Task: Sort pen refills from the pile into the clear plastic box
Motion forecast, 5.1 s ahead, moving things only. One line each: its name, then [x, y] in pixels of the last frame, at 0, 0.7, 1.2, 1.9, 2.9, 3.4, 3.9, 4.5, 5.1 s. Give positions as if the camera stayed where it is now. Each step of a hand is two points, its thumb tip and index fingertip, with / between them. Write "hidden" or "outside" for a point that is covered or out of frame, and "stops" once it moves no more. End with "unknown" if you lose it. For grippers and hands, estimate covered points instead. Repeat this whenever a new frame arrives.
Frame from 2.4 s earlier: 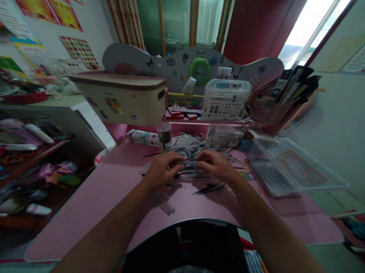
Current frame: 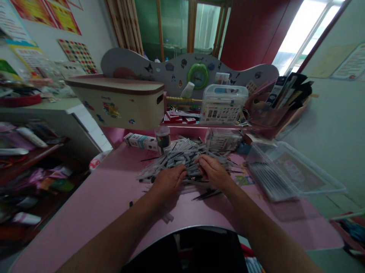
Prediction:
translucent grey pen: [192, 167] [192, 168] [192, 162] [313, 120] hidden hidden hidden hidden hidden
left hand: [186, 173]/[186, 177] [186, 174]/[186, 178] [188, 169]/[190, 170] [178, 162]/[180, 153] [178, 163]/[180, 156] [177, 163]/[180, 156] [177, 163]/[180, 157] [176, 162]/[179, 157] [186, 172]/[189, 166]
right hand: [197, 159]/[195, 166] [196, 160]/[195, 167] [195, 161]/[195, 159] [305, 121]/[339, 98] [272, 182]/[272, 181] [262, 160]/[262, 157] unknown

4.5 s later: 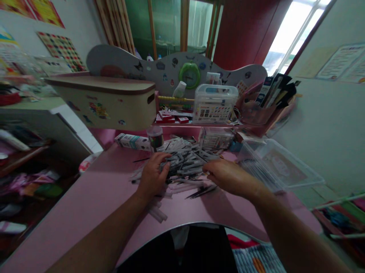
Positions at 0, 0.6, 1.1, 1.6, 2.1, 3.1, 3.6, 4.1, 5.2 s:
translucent pen barrel: hidden hidden [166, 154] [174, 160] [180, 166] [187, 172] [166, 156] [133, 153] [163, 189]
thin pen refill: hidden hidden [196, 193] [192, 190] [196, 164] hidden hidden hidden hidden
left hand: [168, 162]/[172, 157] [179, 172]/[182, 166] [164, 158]/[168, 155] [173, 166]/[177, 162] [177, 170]/[183, 167] [184, 175]/[189, 175] [170, 160]/[168, 146] [139, 152]/[129, 133] [176, 170]/[175, 158]
right hand: [211, 174]/[207, 177] [201, 177]/[199, 179] [206, 188]/[205, 189] [200, 188]/[198, 190] [206, 165]/[201, 165] [226, 159]/[225, 145] [198, 169]/[194, 168] [157, 204]/[156, 205] [188, 166]/[192, 162]

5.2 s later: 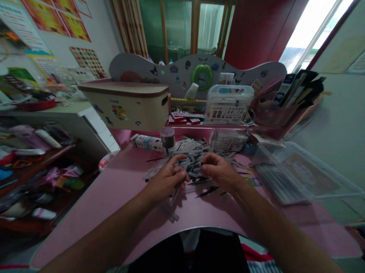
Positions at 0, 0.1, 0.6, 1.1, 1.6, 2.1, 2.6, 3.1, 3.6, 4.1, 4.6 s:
translucent pen barrel: [176, 190] [182, 197] [193, 171] [195, 169] [196, 169] [196, 170] [196, 171] [196, 170] [196, 170] [196, 170] [168, 169]
left hand: [188, 171]/[187, 159] [196, 177]/[193, 166] [195, 176]/[199, 169] [191, 173]/[198, 168] [191, 173]/[197, 168] [191, 176]/[197, 171] [191, 176]/[197, 171] [190, 176]/[197, 172] [190, 177]/[197, 172] [189, 177]/[197, 171] [172, 157]/[170, 148]
right hand: [201, 168]/[204, 164] [202, 166]/[206, 162] [204, 162]/[205, 154] [200, 167]/[201, 164] [201, 169]/[199, 166] [201, 168]/[202, 174] [201, 170]/[202, 174] [201, 167]/[207, 178] [201, 168]/[204, 177] [201, 169]/[203, 176] [210, 160]/[207, 159]

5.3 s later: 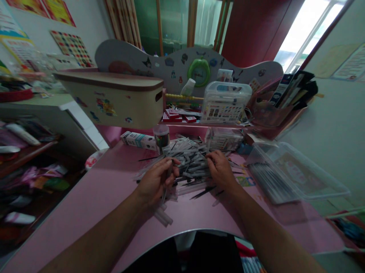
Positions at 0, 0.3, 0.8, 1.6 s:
right hand: [208, 159]/[204, 160] [204, 164]/[203, 163] [205, 164]/[202, 164] [194, 172]/[195, 170]

